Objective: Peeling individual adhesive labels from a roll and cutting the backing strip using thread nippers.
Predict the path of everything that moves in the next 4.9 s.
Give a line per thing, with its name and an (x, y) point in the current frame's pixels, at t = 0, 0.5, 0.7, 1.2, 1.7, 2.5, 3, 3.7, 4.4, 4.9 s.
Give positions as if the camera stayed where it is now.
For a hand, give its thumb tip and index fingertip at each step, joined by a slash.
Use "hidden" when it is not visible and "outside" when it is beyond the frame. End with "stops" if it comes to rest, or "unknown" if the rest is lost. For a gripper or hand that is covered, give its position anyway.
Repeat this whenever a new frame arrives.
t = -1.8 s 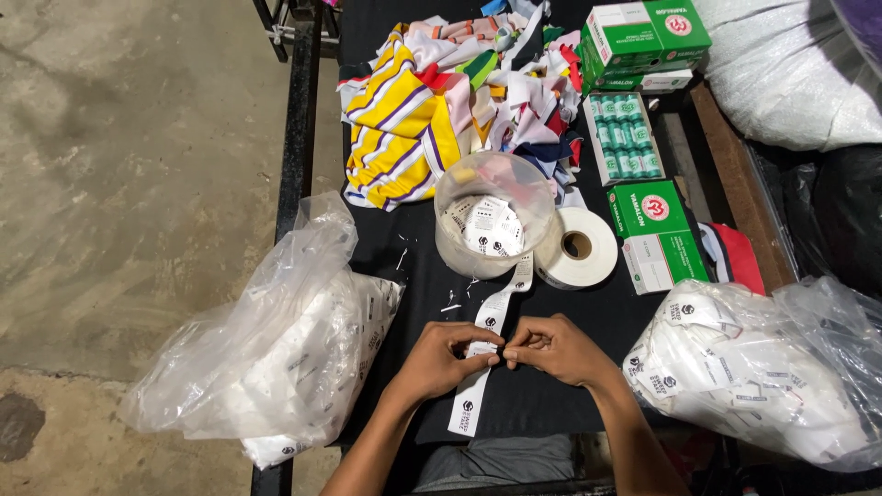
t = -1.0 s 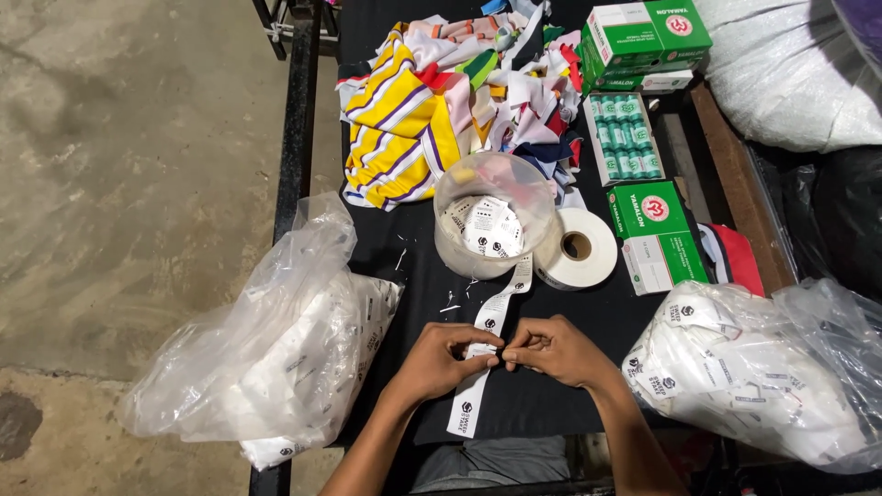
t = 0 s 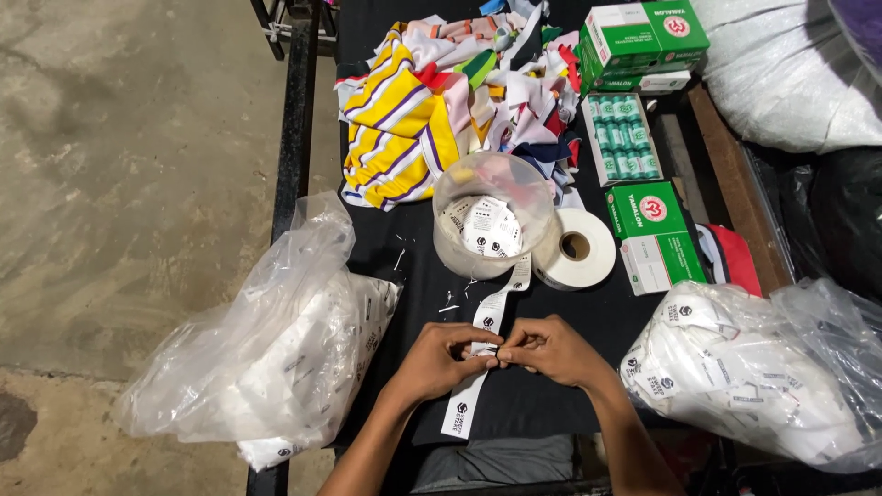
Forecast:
printed white label strip: (484, 338) (482, 337) (482, 337) (482, 337) (483, 337) (483, 336) (483, 336) (479, 336) (496, 329) (500, 323)
red and green thread nippers: (510, 350) (510, 349) (509, 350) (509, 349) (510, 350) (509, 349) (508, 348) (530, 338) (539, 320) (540, 320)
left hand: (495, 365)/(502, 343) (494, 364)/(503, 343) (494, 365)/(502, 344) (495, 366)/(502, 344) (495, 367)/(504, 344) (498, 363)/(503, 342) (498, 365)/(503, 341) (494, 360)/(498, 336) (503, 359)/(512, 352) (488, 338)/(495, 341)
right hand: (500, 355)/(500, 356) (498, 356)/(497, 359) (497, 357)/(497, 359) (495, 359)/(496, 357) (495, 358)/(495, 358) (494, 358)/(502, 361) (494, 357)/(502, 360) (510, 348)/(503, 331) (505, 327)/(513, 324) (505, 321)/(505, 316)

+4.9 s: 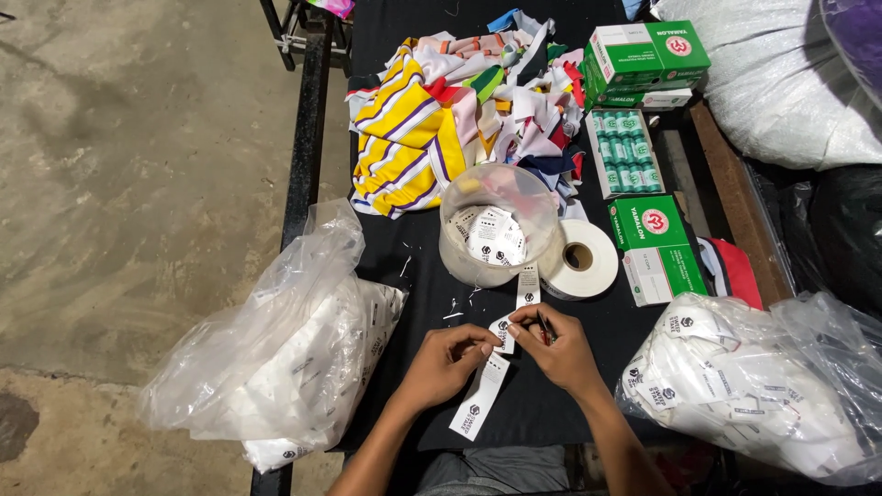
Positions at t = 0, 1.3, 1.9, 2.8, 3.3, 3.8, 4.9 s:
printed white label strip: (504, 331) (490, 346) (489, 344) (493, 330) (497, 340) (498, 337) (494, 328)
red and green thread nippers: (544, 329) (533, 342) (537, 349) (534, 350) (525, 350) stops
left hand: (493, 346)/(500, 348) (487, 353)/(489, 339) (484, 351)/(488, 335) (496, 359)/(498, 344) (498, 364)/(500, 348) (498, 364)/(502, 347) (491, 363)/(500, 339)
right hand: (510, 329)/(509, 324) (521, 339)/(511, 333) (517, 354)/(500, 343) (516, 357)/(507, 355) (505, 357)/(508, 362) stops

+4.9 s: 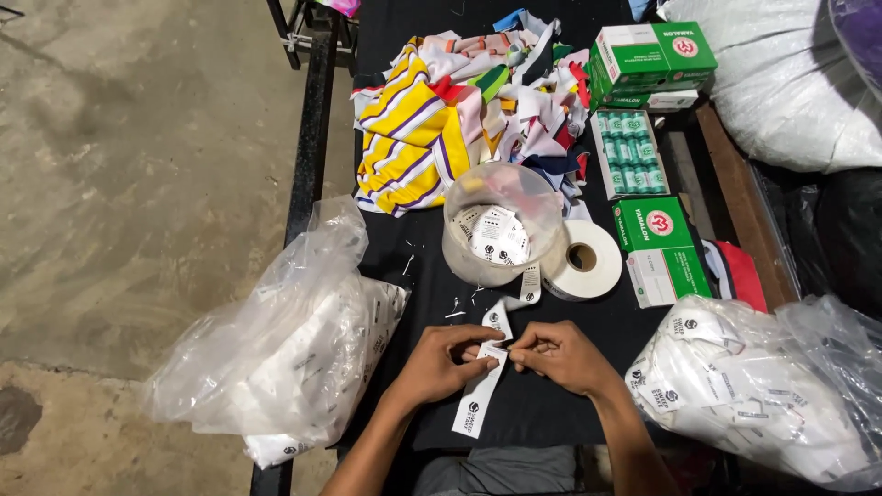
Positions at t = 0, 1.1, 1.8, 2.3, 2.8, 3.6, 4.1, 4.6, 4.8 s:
white label roll: (582, 259) (582, 259) (582, 259) (582, 259) (582, 259) (593, 252) (601, 260) stops
printed white label strip: (496, 328) (502, 303) (502, 303) (501, 306) (502, 303) (506, 307) (519, 333) (506, 320) (503, 316)
single white printed label: (477, 395) (480, 346) (497, 212) (493, 241) stops
left hand: (493, 363)/(502, 339) (477, 335)/(478, 326) (488, 333)/(493, 326) (461, 314)/(465, 294) (473, 344)/(474, 335) (476, 337)/(476, 349) (495, 360)/(480, 387) (482, 336)/(467, 340) (489, 356)/(478, 334)
right hand: (511, 355)/(509, 356) (486, 354)/(506, 365) (505, 217)/(499, 192) (504, 229)/(494, 223) (532, 295)/(532, 310) (570, 282)/(563, 300) (529, 304)/(531, 332) (503, 327)/(503, 304) (498, 334)/(496, 309)

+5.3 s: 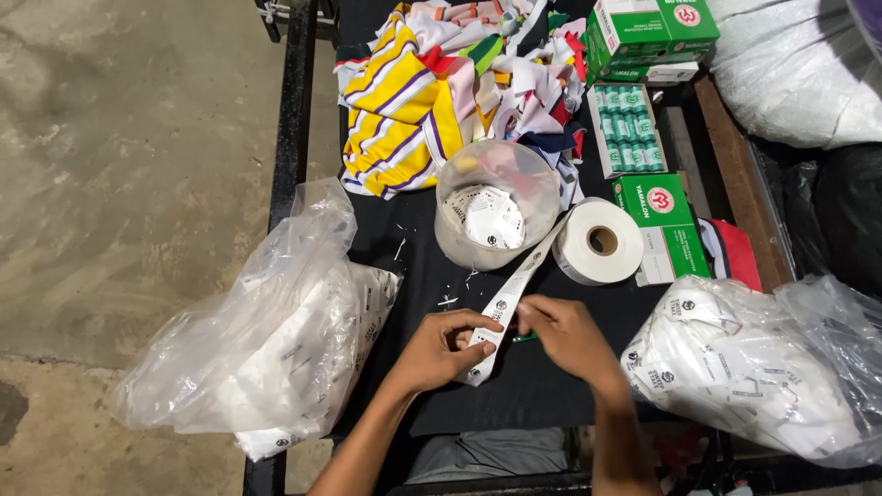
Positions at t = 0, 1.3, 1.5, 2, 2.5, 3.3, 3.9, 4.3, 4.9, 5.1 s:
printed white label strip: (502, 309) (477, 303) (476, 301) (478, 301) stops
red and green thread nippers: (525, 335) (527, 325) (509, 322) stops
left hand: (489, 350)/(496, 331) (472, 327)/(478, 308) (472, 325)/(478, 302) (477, 328)/(482, 302) (478, 329)/(486, 306) stops
right hand: (522, 305)/(509, 312) (525, 318)/(504, 319) (507, 327)/(491, 324) (503, 328)/(490, 323) stops

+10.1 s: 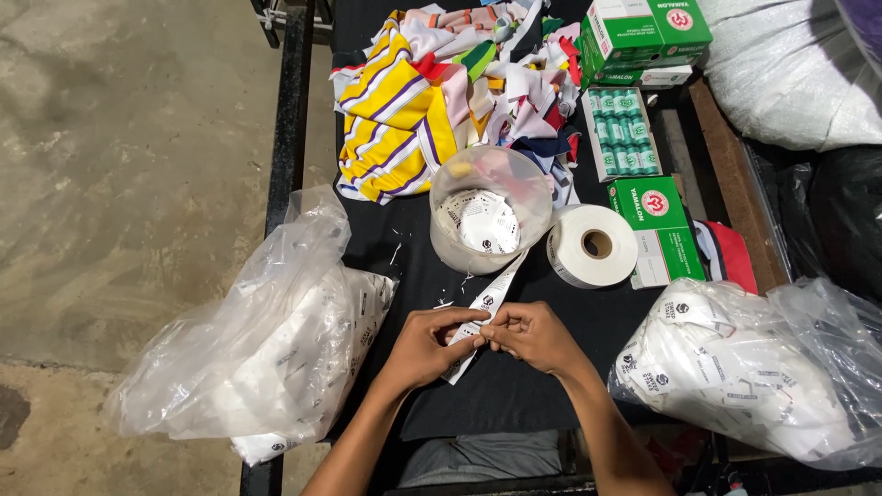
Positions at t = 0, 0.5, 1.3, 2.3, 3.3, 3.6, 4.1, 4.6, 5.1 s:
printed white label strip: (484, 306) (484, 305) (481, 296) (497, 275) (502, 287) (503, 289) (516, 294) (519, 330) (502, 320)
red and green thread nippers: (500, 327) (499, 326) (514, 330) (543, 324) stops
single white printed label: hidden hidden (462, 347) (474, 324) (486, 222) stops
left hand: (480, 342)/(487, 317) (479, 342)/(488, 317) (477, 338)/(482, 306) (455, 303)/(454, 292) (474, 322)/(474, 320) (473, 319)/(479, 315) (480, 344)/(484, 344) (487, 385)/(485, 390) (481, 337)/(481, 344)
right hand: (485, 331)/(486, 337) (484, 332)/(488, 336) (496, 339)/(496, 325) (485, 331)/(481, 332) (495, 194)/(483, 188) (566, 252)/(574, 233) (576, 272)/(583, 249) (577, 289)/(589, 267) (501, 327)/(497, 318)

